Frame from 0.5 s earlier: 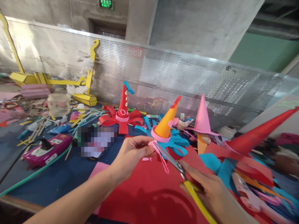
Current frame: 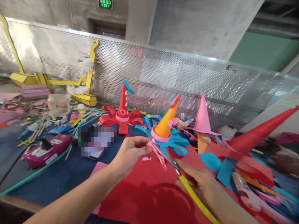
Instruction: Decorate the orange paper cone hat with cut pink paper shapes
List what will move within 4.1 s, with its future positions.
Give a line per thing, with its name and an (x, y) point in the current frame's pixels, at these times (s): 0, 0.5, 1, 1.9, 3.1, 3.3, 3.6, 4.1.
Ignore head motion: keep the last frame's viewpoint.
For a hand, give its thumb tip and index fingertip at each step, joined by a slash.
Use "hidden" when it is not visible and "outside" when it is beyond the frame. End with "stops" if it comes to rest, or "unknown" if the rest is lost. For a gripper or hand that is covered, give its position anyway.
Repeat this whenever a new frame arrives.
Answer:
yellow-handled scissors: (180, 173) (183, 150) (170, 136) (172, 138) (182, 141) (179, 143) stops
notched pink paper cutout: (157, 153) (155, 150) (160, 151) (155, 143) (158, 143) (156, 143) (155, 144) (154, 145)
left hand: (155, 148)/(155, 144) (152, 145)/(150, 141) (156, 148)/(154, 142) (153, 146)/(147, 140) (157, 152)/(151, 147) (156, 150)/(150, 149) stops
right hand: (177, 181)/(171, 162) (175, 156)/(170, 146) (161, 149)/(158, 134) (162, 144)/(163, 134) (170, 147)/(173, 138) (168, 148)/(171, 138) (165, 148)/(170, 139) (164, 148)/(169, 138)

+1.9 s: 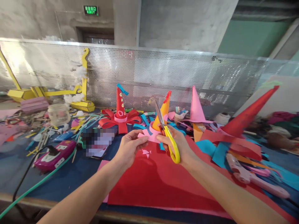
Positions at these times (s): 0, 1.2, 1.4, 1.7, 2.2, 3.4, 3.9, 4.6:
yellow-handled scissors: (165, 129) (175, 131) (172, 132) (172, 132) (171, 134) (171, 133) (170, 135) (182, 140)
left hand: (149, 138)/(144, 134) (153, 143)/(149, 140) (153, 142)/(147, 142) (152, 141)/(146, 141) (152, 141)/(147, 142) (152, 142)/(148, 140) (150, 139)/(146, 139) (148, 137)/(143, 138)
right hand: (156, 135)/(158, 127) (165, 137)/(167, 129) (163, 138)/(166, 130) (160, 139)/(165, 130) (159, 138)/(163, 130) (160, 138)/(164, 130) (158, 139)/(162, 131) (169, 144)/(170, 137)

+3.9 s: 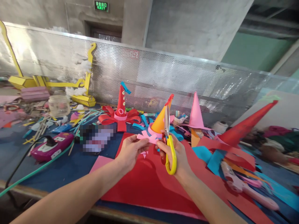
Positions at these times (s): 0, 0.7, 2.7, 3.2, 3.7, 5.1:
yellow-handled scissors: (169, 138) (181, 144) hidden hidden (190, 161) (186, 159)
notched pink paper cutout: (148, 138) (146, 136) (142, 133) (146, 133) (145, 133) (144, 131)
left hand: (150, 139)/(146, 140) (147, 137)/(143, 138) (149, 139)/(145, 133) (151, 141)/(147, 138) (152, 141)/(146, 138) (150, 138)/(144, 137)
right hand: (158, 140)/(162, 133) (168, 146)/(169, 140) unknown

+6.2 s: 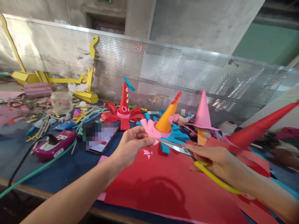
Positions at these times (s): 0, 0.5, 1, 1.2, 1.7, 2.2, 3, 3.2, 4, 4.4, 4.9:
yellow-handled scissors: (194, 159) (193, 151) (167, 129) (167, 130) (173, 131) (173, 131) (180, 135) (178, 135) (175, 136) (187, 139) (179, 135)
notched pink paper cutout: (150, 130) (145, 126) (146, 130) (146, 131) (149, 134) (151, 133) (152, 136) (155, 137) (156, 141) (157, 142) (160, 145)
left hand: (155, 140)/(150, 136) (151, 134)/(144, 134) (152, 137)/(146, 137) (153, 138)/(146, 137) (150, 135)/(143, 136) (153, 140)/(149, 135) (152, 140)/(148, 138) (155, 142)/(151, 141) (156, 143)/(151, 141) (158, 144)/(153, 140) (161, 147)/(156, 142)
right hand: (190, 165)/(182, 146) (188, 158)/(179, 144) (156, 135)/(158, 126) (156, 137)/(159, 126) (162, 136)/(163, 127) (160, 136)/(164, 128) (168, 137)/(170, 130) (165, 139)/(169, 131) (164, 141)/(165, 131) (174, 142)/(174, 140) (166, 143)/(168, 132)

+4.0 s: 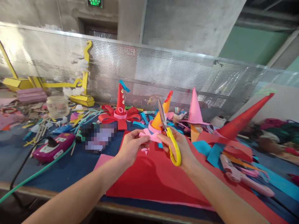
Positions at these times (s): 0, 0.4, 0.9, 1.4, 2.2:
yellow-handled scissors: (168, 130) (178, 132) (171, 129) (172, 127) (173, 131)
right hand: (158, 135)/(160, 127) (167, 135)/(168, 133) (160, 136)/(162, 127) (161, 134)/(164, 125) (163, 136)/(165, 128)

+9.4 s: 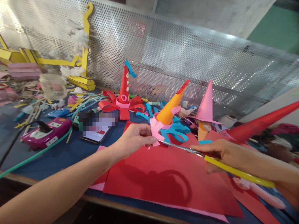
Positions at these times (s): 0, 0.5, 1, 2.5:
notched pink paper cutout: (156, 131) (156, 129) (153, 125) (151, 122)
left hand: (159, 140)/(160, 138) (158, 138)/(159, 135) (154, 134)/(157, 130) (155, 131)/(155, 127)

